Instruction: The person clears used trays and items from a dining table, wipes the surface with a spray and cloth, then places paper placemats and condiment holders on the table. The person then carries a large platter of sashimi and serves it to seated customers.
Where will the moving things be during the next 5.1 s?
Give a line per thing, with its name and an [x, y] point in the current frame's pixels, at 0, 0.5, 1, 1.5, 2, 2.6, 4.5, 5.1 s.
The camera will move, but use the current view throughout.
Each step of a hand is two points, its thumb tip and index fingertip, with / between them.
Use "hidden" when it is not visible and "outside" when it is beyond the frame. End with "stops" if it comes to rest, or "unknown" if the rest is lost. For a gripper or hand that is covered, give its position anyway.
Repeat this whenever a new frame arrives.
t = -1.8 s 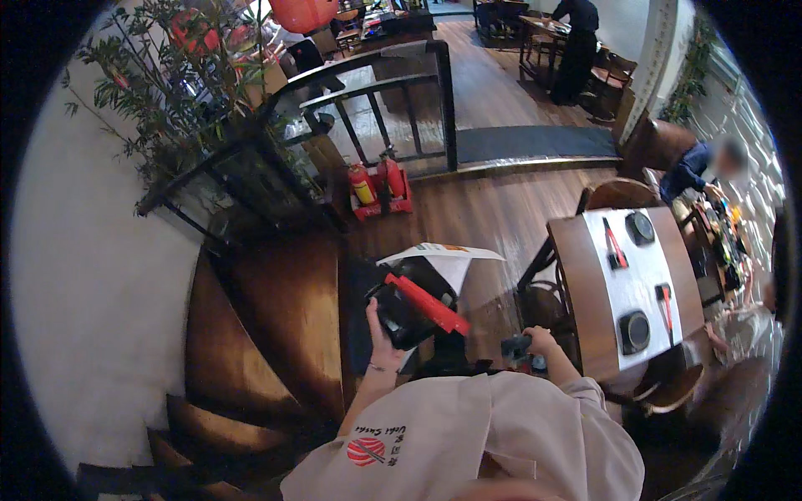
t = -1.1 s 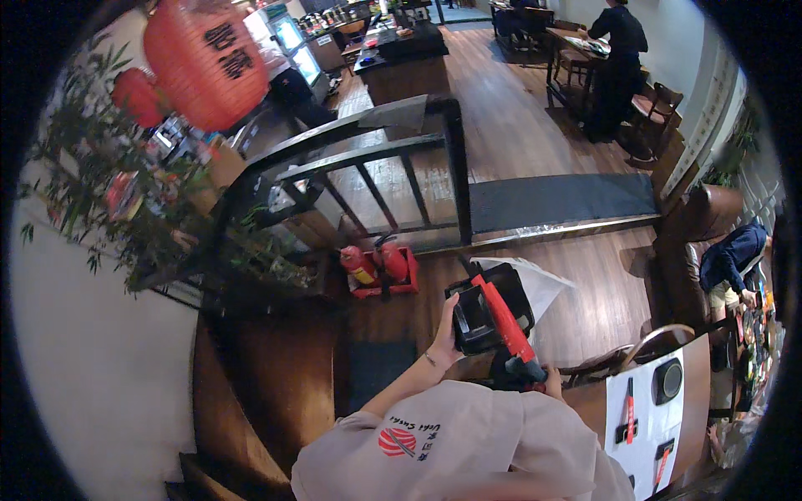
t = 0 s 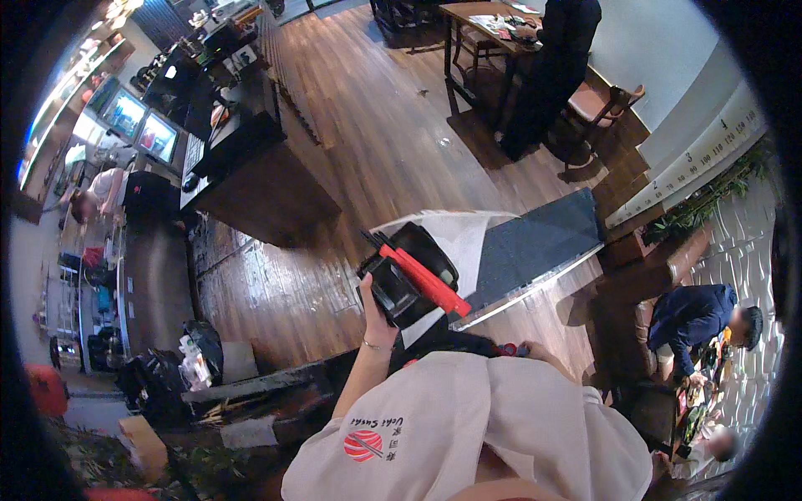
stack of black dishes with red-sleeved chopsticks: [409, 276] [366, 161] [349, 91] [331, 45] [330, 22] [318, 16] [280, 5] [280, 1]
white-backed paper placemats: [454, 244] [402, 106] [380, 36] [351, 4] outside outside outside outside
spray bottle with blue-grey cloth: [521, 351] [513, 290] [497, 195] [465, 148] [418, 64] [372, 2] outside outside
left hand: [366, 274]/[390, 265] [327, 163]/[346, 157] [316, 94]/[332, 91] [305, 46]/[317, 45] [309, 23]/[321, 24] [300, 19]/[310, 19] [270, 9]/[275, 9] [270, 4]/[275, 5]
right hand: [520, 364]/[519, 348] [516, 297]/[518, 282] [508, 192]/[504, 179] [467, 142]/[468, 134] [456, 106]/[458, 104] outside outside outside

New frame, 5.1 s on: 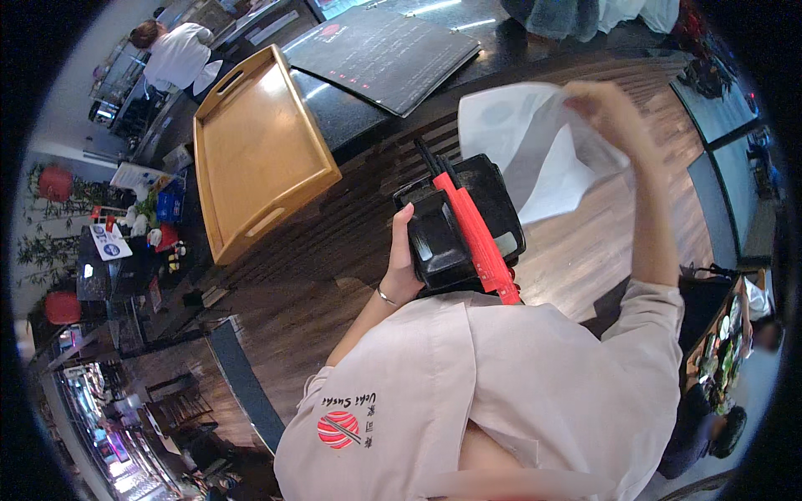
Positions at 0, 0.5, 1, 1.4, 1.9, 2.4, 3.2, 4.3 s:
stack of black dishes with red-sleeved chopsticks: [460, 225] [436, 232] [428, 238] [428, 240] [447, 220] [432, 177] [386, 48] [418, 99]
white-backed paper placemats: [533, 148] [427, 67] [406, 78] [416, 69] stops
left hand: [407, 203]/[451, 202] [381, 229]/[421, 217] [371, 240]/[408, 221] [363, 243]/[407, 217] [381, 210]/[432, 198] [346, 160]/[412, 145] [316, 48]/[342, 43] [420, 233]/[395, 210]
right hand: [570, 106]/[563, 97] outside [359, 23]/outside [447, 152]/[456, 149] [481, 181]/[464, 170] [469, 127]/[449, 121] [402, 21]/[393, 27] [476, 101]/[425, 70]

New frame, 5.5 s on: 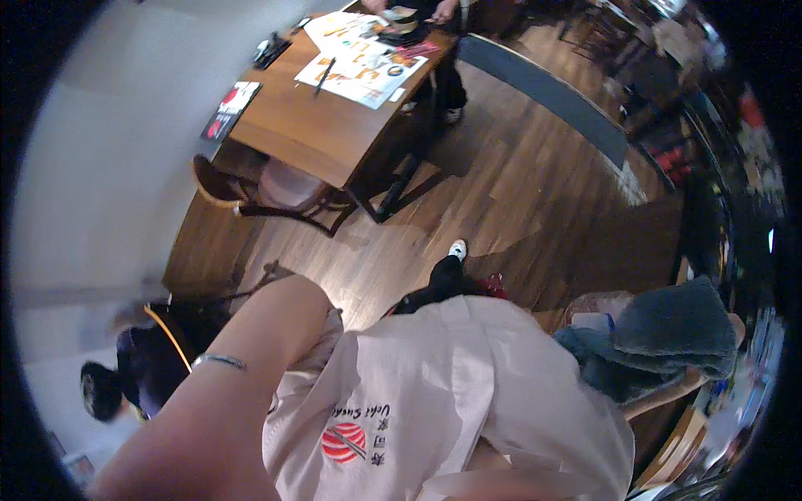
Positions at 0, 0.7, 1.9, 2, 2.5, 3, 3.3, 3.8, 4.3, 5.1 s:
spray bottle with blue-grey cloth: [652, 336] [433, 76] [341, 85] [327, 90] [285, 104] [272, 111] [281, 96] [284, 69] stops
empty red chopstick wrappers: [419, 50] [419, 50] [419, 50] [419, 50] [419, 50] [419, 50] [419, 50] [419, 50] [415, 59] [414, 67]
right hand: [680, 381]/[714, 321] [453, 65]/[425, 44] [384, 48]/[364, 45] [400, 61]/[384, 60] [393, 86]/[395, 90] [403, 95]/[404, 97] [405, 92]/[405, 88] [413, 73]/[411, 71] [433, 65]/[430, 58] [422, 61]/[421, 61]

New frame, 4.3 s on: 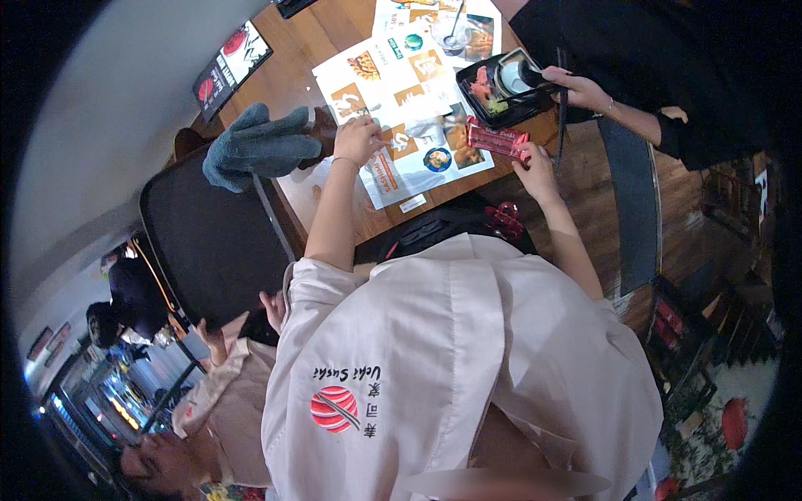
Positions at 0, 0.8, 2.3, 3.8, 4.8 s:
empty red chopstick wrappers: [497, 140] [483, 157] [418, 130] hidden hidden
used printed paper placemat: [401, 115] [401, 115] [400, 108] [407, 109] [418, 135]
left hand: [380, 146]/[378, 138] [362, 190]/[358, 191] [353, 195]/[357, 195] [343, 151]/[353, 144] [402, 166]/[398, 159]
right hand: [513, 161]/[520, 149] [501, 156]/[501, 151] [472, 146]/[475, 151] [431, 163]/[416, 131] [419, 169]/[416, 157]

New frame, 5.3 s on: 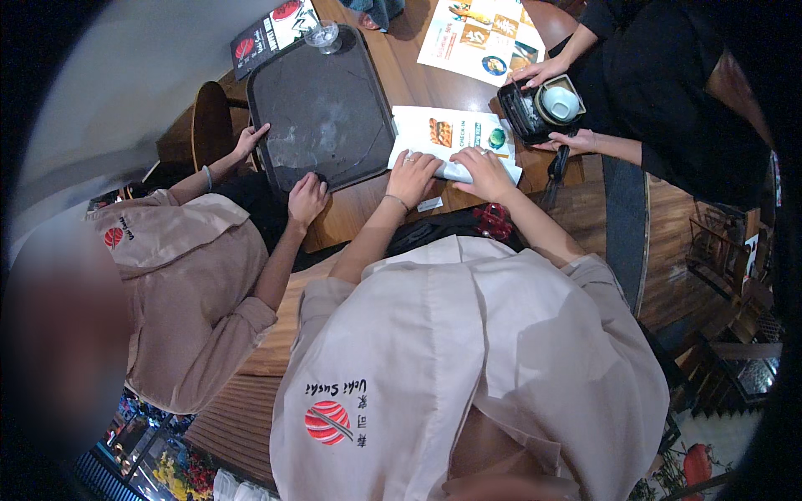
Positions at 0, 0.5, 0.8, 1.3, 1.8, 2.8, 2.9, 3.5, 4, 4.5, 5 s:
used printed paper placemat: [454, 148] [477, 178] [484, 182] [488, 179] [490, 171] [487, 99] [491, 88] [472, 83] [468, 77] [453, 106] hidden
used printed paper placemat: [481, 38] [481, 38] [481, 38] [481, 38] [481, 38] [481, 38] [481, 38] [481, 38] [481, 38] [494, 58] [475, 126]
left hand: [432, 178]/[439, 164] [461, 203]/[465, 194] [464, 208]/[474, 195] [465, 190]/[475, 177] [464, 192]/[479, 171] [392, 237]/[392, 224] [389, 247]/[387, 235] [388, 275]/[384, 264] [383, 283]/[379, 273] [385, 274]/[383, 265] [460, 179]/[470, 166]
right hand: [461, 181]/[456, 158] [490, 199]/[486, 193] [497, 198]/[495, 189] [495, 201]/[489, 183] [497, 190]/[497, 170] [507, 122]/[502, 103] [502, 106]/[495, 85] [367, 144]/[364, 181] [498, 93]/[495, 68] [491, 114]/[489, 102] [494, 155]/[495, 147]

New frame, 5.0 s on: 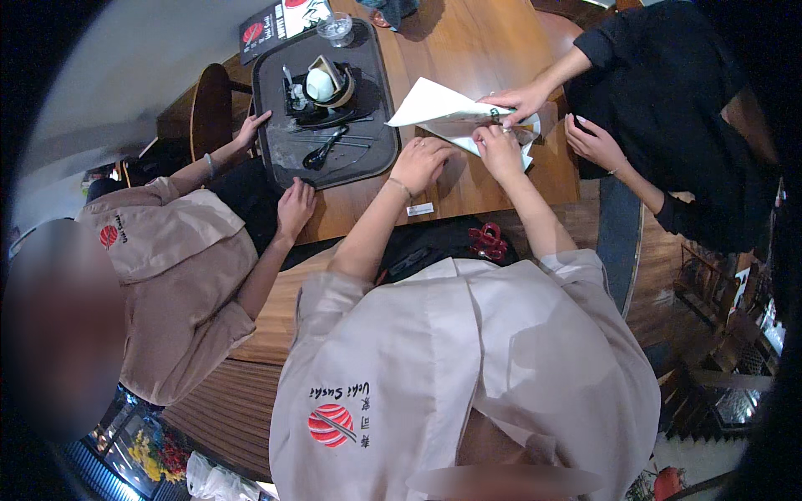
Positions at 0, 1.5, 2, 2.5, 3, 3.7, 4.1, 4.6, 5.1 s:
used printed paper placemat: [461, 115] [409, 136] [273, 214] [281, 210] [244, 246] [239, 265] [235, 256] [231, 195] [208, 164]
left hand: [440, 164]/[452, 151] [402, 190]/[401, 182] [348, 137]/[377, 132] [311, 162]/[331, 147] [306, 154]/[330, 136] [352, 170]/[361, 168] [340, 182]/[358, 171] [329, 177]/[336, 177] [269, 152]/[255, 157]
right hand: [478, 143]/[480, 135] [469, 134]/[469, 112] [397, 154]/[380, 139] [403, 223]/[391, 215] [381, 155]/[355, 121] [379, 199]/[366, 194] [362, 191]/[360, 170] [360, 199]/[361, 170] [414, 173]/[416, 161]

